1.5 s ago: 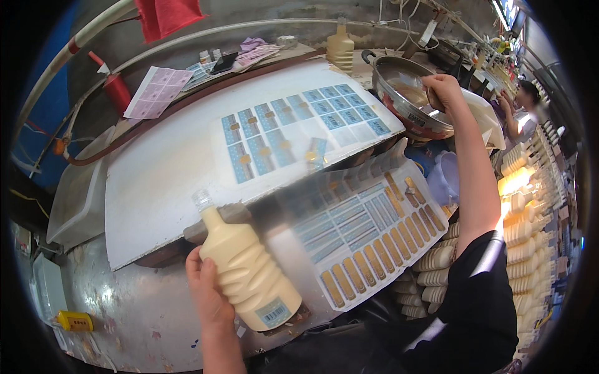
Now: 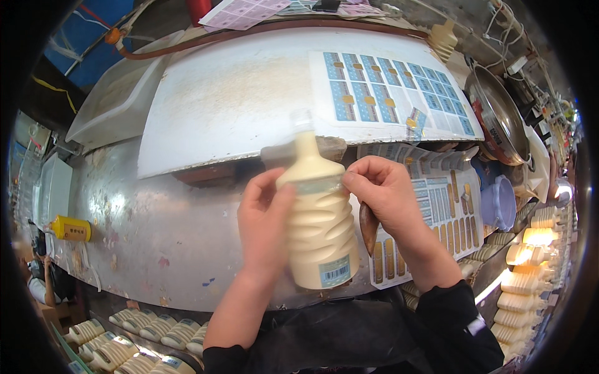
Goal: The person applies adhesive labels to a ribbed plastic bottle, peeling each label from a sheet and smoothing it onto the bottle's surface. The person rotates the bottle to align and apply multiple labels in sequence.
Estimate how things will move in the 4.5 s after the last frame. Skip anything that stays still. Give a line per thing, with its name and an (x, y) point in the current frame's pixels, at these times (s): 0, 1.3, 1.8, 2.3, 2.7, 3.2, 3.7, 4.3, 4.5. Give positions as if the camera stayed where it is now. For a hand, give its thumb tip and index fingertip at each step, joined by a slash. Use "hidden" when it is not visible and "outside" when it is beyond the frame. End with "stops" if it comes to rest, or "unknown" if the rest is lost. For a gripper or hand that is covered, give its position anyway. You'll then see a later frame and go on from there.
brown scraper card: (368, 227) (360, 225) (366, 229) (355, 246) (368, 226) (367, 226) (367, 223) (361, 224) (361, 223)
blue patterned strip label: (316, 185) (307, 187) (306, 187) (298, 190) (318, 187) (319, 184) (317, 184) stops
left hand: (288, 186)/(282, 171) (279, 187)/(273, 173) (283, 207)/(267, 177) (277, 206)/(274, 178) (310, 213)/(278, 177) (312, 208)/(279, 176) (280, 193)/(277, 173) (288, 187)/(278, 171) (286, 186)/(278, 171)
right hand: (342, 176)/(345, 180) (332, 174)/(333, 168) (341, 177)/(324, 173) (340, 190)/(331, 177) (353, 180)/(331, 179) (352, 177)/(330, 179) (346, 172)/(333, 170) (337, 173)/(329, 167) (338, 173)/(328, 169)

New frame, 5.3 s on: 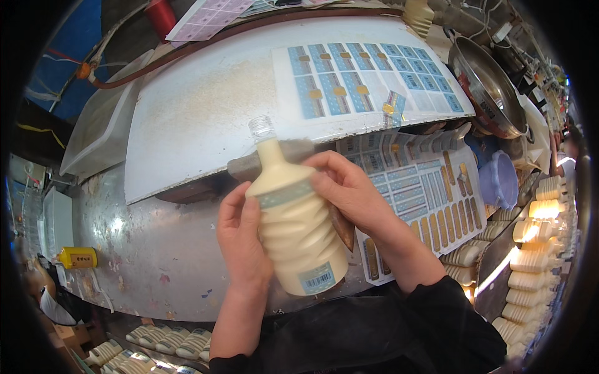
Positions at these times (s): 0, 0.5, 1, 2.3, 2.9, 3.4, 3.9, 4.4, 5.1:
brown scraper card: (343, 227) (347, 223) (343, 224) (313, 149) (254, 165) (284, 157) (321, 142) (322, 143) (289, 152)
blue patterned strip label: (285, 194) (285, 194) (287, 194) (287, 191) stops
left hand: (250, 197)/(249, 185) (252, 197)/(245, 181) (251, 196)/(247, 181) (300, 222)/(256, 187) (318, 218)/(264, 188) (307, 213)/(260, 186) (257, 191)/(262, 180) (256, 200)/(258, 185) (269, 188)/(265, 180)
right hand: (309, 175)/(302, 170) (311, 172)/(303, 169) (307, 176)/(302, 171) (318, 148)/(324, 118) (265, 171)/(256, 149) (290, 156)/(289, 140) (323, 143)/(329, 130) (327, 147)/(325, 130) (303, 154)/(295, 132)

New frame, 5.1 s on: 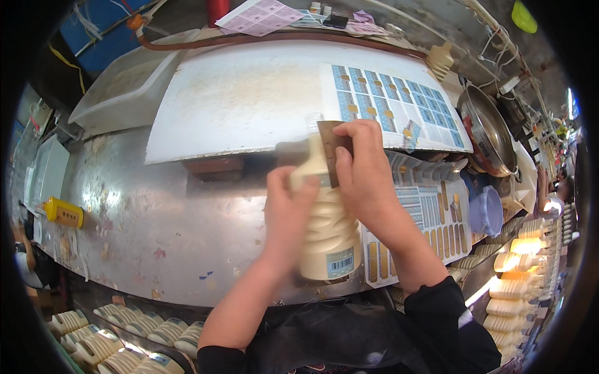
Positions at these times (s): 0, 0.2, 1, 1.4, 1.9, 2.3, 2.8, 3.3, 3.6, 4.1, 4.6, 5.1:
cream ribbed bottle: (325, 213) (324, 212) (314, 212) (316, 205) (312, 205) (313, 203) (308, 204) (318, 206) stops
brown scraper card: (332, 147) (347, 148) (376, 198) (353, 247) (342, 266) (354, 248) (372, 242) (364, 210) (361, 244) (402, 202) (423, 193) (405, 254)
blue patterned strip label: (321, 180) (325, 181) (316, 174) (317, 168) (312, 167) (314, 169) (305, 168) hidden hidden hidden hidden hidden
left hand: (306, 175)/(296, 170) (304, 176)/(293, 171) (274, 212)/(273, 201) (310, 253)/(285, 225) (278, 248)/(282, 227) (304, 250)/(279, 225) (312, 262)/(276, 226) (322, 265)/(312, 243) (314, 263)/(307, 242) (322, 271)/(318, 249) (323, 271)/(301, 245) (350, 296)/(358, 290)
right hand: (343, 151)/(342, 131) (357, 154)/(357, 135) (384, 201)/(389, 177) (363, 247)/(364, 233) (332, 299)/(327, 289) (358, 255)/(363, 237) (375, 222)/(370, 211) (366, 179)/(349, 174) (349, 198)/(334, 187) (409, 169)/(409, 158) (427, 161)/(429, 151) (392, 274)/(391, 267)

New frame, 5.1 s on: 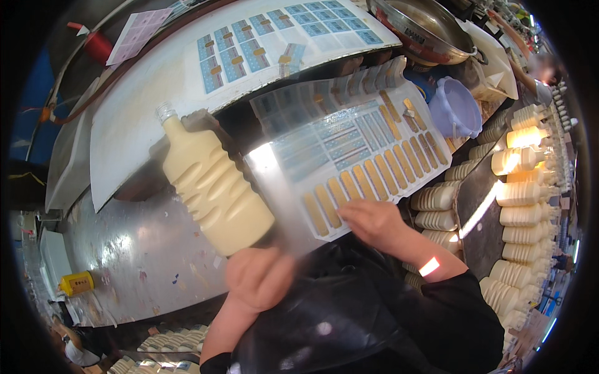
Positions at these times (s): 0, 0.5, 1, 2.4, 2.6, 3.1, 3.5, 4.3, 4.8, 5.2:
brown scraper card: (351, 193) (353, 259) (319, 262) (250, 187) (249, 188) (265, 164) (257, 186) stops
gold strip label: (315, 214) (317, 219) hidden (191, 157) (191, 157) (198, 160) (195, 160) stops
left hand: (287, 263)/(287, 256) (298, 256)/(296, 251) (252, 229)/(245, 221) (182, 165)/(175, 160) (181, 165)/(173, 161) (180, 167)/(176, 160) (186, 162)/(178, 157) (188, 168)/(175, 159) (186, 163)/(177, 158) (186, 162)/(176, 157)
right hand: (351, 218)/(343, 212) (327, 236)/(326, 230) (280, 223)/(265, 193) (207, 148)/(220, 151) (206, 149)/(221, 151) (224, 130)/(224, 129) (208, 149)/(216, 140) (210, 145)/(213, 141) (207, 144)/(214, 140) (206, 149)/(216, 142)

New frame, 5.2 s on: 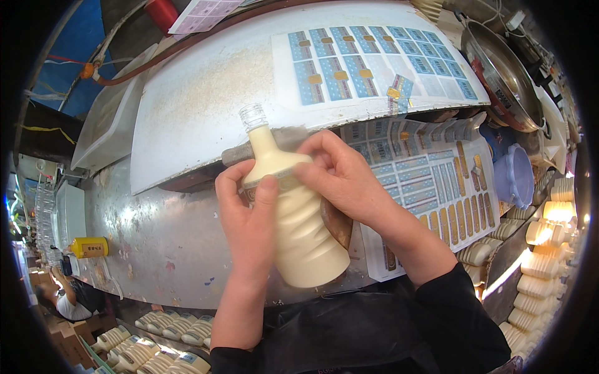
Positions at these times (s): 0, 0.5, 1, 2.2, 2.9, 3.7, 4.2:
brown scraper card: (337, 223) (339, 221) (340, 221) (341, 218) (330, 154) (341, 216) (343, 217)
left hand: (268, 178)/(251, 165) (268, 179)/(252, 165) (269, 179)/(252, 165) (271, 178)/(252, 166) (262, 179)/(255, 167) (240, 184)/(254, 169) (242, 180)/(256, 169)
right hand: (294, 169)/(303, 160) (296, 165)/(302, 158) (298, 169)/(302, 160) (300, 163)/(301, 160) (331, 160)/(336, 134) (306, 168)/(307, 157) (307, 169)/(309, 157)

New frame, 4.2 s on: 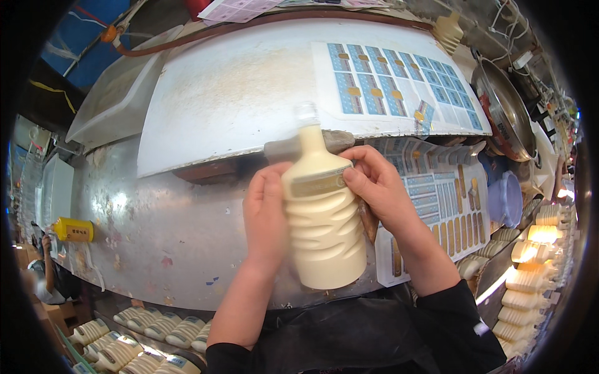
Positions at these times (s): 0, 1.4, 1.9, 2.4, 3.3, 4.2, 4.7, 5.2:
brown scraper card: (369, 221) (302, 189) (330, 164) (318, 154) (297, 137) (334, 142) (348, 141) (359, 217)
gold strip label: (318, 183) (334, 178) (323, 185) (333, 181) hidden (314, 180) (309, 184) (317, 182)
left hand: (274, 176)/(286, 167) (270, 179)/(289, 170) (241, 174)/(293, 164) (265, 178)/(289, 167) (247, 173)/(291, 161) (299, 173)/(299, 167) (277, 184)/(285, 167) (337, 230)/(308, 175)
right hand: (341, 173)/(339, 162) (315, 235)/(300, 218) (331, 180)/(329, 153) (305, 239)/(280, 222) (306, 160)/(308, 117) (345, 150)/(345, 119) (354, 152)/(357, 117) (341, 161)/(345, 158)

